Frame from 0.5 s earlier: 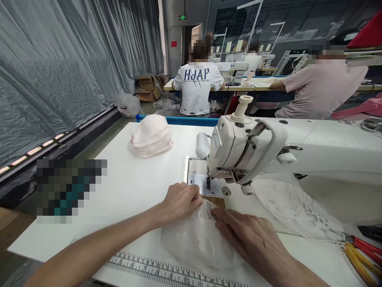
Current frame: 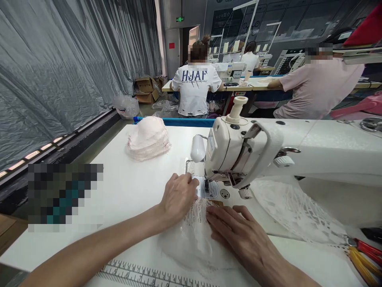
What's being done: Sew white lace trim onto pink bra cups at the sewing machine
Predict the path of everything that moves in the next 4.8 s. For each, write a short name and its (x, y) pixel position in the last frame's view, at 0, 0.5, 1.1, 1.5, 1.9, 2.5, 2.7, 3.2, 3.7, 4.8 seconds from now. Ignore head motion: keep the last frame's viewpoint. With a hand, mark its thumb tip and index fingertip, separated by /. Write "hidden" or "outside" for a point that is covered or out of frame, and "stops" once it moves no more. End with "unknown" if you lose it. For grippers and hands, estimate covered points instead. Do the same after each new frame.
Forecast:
sheer bra cup piece with white lace trim: (191, 238) (207, 211) (214, 209) (215, 207) (212, 206) (209, 206) (209, 204) (204, 184) (200, 181) (198, 180)
left hand: (194, 192)/(195, 191) (201, 190)/(200, 198) (210, 217)/(209, 215) (207, 208)/(209, 216) (209, 219)/(212, 226) (208, 220)/(212, 227) (208, 223)/(213, 228) (206, 201)/(210, 202) (203, 197)/(209, 196) (194, 198)/(195, 202)
right hand: (216, 222)/(206, 222) (226, 198)/(213, 192) (221, 218)/(218, 220) (229, 219)/(217, 222) (226, 227)/(219, 231) (224, 234)/(220, 238) (223, 237)/(219, 238) (220, 215)/(211, 196) (219, 215)/(211, 195) (222, 213)/(215, 203)

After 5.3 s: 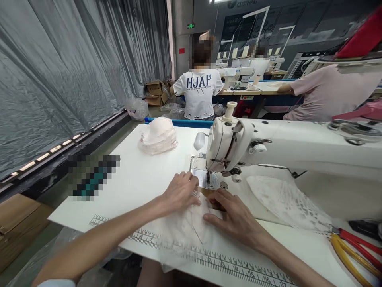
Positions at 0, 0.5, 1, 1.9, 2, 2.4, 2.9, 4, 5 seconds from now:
sheer bra cup piece with white lace trim: (190, 227) (182, 286) outside outside outside outside outside outside outside
left hand: (199, 201)/(197, 192) (187, 284)/(188, 238) outside outside outside outside outside outside outside
right hand: (206, 213)/(208, 204) (197, 276)/(207, 282) outside outside outside outside outside outside outside

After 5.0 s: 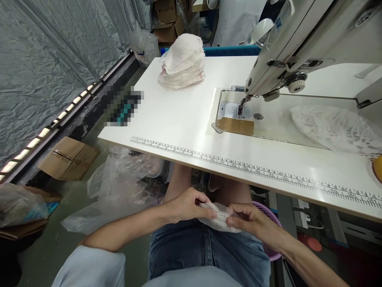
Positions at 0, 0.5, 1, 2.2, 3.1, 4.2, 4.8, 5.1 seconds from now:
sheer bra cup piece with white lace trim: (218, 217) (217, 220) (218, 218) (236, 235) (243, 262) (227, 188) (227, 135) (227, 128)
left hand: (222, 217)/(215, 216) (223, 220)/(217, 216) (223, 218)/(217, 215) (233, 223)/(220, 214) (249, 236)/(236, 225) (239, 169)/(225, 166) (241, 111)/(240, 117) (237, 107)/(236, 109)
right hand: (226, 221)/(231, 227) (224, 219)/(227, 228) (225, 221)/(226, 225) (274, 258)/(270, 260) (247, 228)/(242, 215) (270, 199)/(249, 197) (263, 125)/(248, 137) (262, 120)/(243, 129)

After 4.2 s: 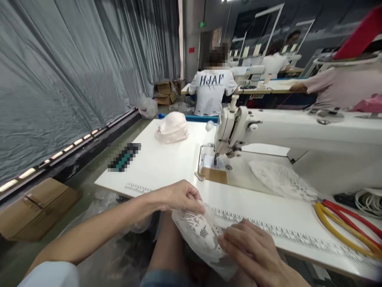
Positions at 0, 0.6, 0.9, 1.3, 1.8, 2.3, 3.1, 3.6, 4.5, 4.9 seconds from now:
sheer bra cup piece with white lace trim: (202, 234) (204, 182) (204, 176) (211, 172) (206, 170) (206, 168) (201, 159) (201, 154) (200, 195) (207, 230)
left hand: (208, 214)/(200, 211) (213, 164)/(213, 167) (211, 160)/(210, 161) (210, 168)/(212, 171) (212, 161)/(208, 163) (207, 157)/(208, 162) (214, 169)/(215, 173) (213, 167)/(214, 167) (208, 179)/(206, 177) (212, 241)/(210, 215)
right hand: (231, 242)/(219, 242) (226, 176)/(219, 184) (225, 172)/(215, 178) (225, 171)/(216, 175) (224, 167)/(217, 166) (222, 167)/(216, 164) (223, 169)/(217, 171) (224, 168)/(217, 168) (214, 182)/(212, 175) (217, 220)/(219, 234)

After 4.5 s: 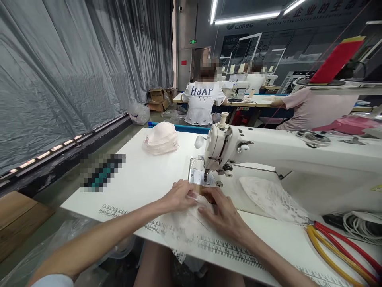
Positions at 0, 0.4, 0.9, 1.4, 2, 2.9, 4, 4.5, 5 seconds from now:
sheer bra cup piece with white lace trim: (188, 222) (194, 279) outside outside outside outside outside outside outside
left hand: (197, 202)/(195, 198) outside/(198, 253) outside outside outside outside outside outside outside
right hand: (203, 205)/(202, 196) (206, 265)/(208, 283) outside outside outside outside outside outside outside

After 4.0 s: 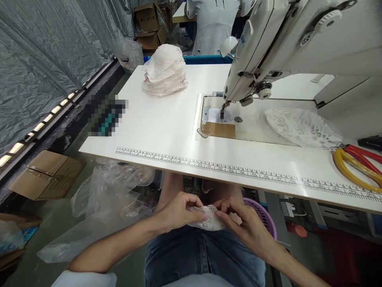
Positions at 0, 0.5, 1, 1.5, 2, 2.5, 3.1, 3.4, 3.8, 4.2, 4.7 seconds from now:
sheer bra cup piece with white lace trim: (209, 218) (210, 219) (213, 222) (217, 216) (198, 163) (212, 138) (214, 131) (213, 120) (214, 119) (214, 107) (213, 108)
left hand: (212, 218)/(204, 216) (213, 219)/(210, 217) (211, 212)/(209, 216) (217, 203)/(214, 207) (222, 137)/(215, 141) (225, 123)/(222, 125) (215, 124)/(219, 124) unknown
right hand: (218, 210)/(222, 218) (216, 208)/(218, 211) (217, 226)/(218, 227) (217, 209)/(223, 218) (228, 150)/(235, 163) (240, 127)/(224, 128) (228, 139)/(223, 129) (226, 139)/(224, 122) (225, 138)/(224, 123) (229, 136)/(225, 126) (230, 134)/(226, 128)

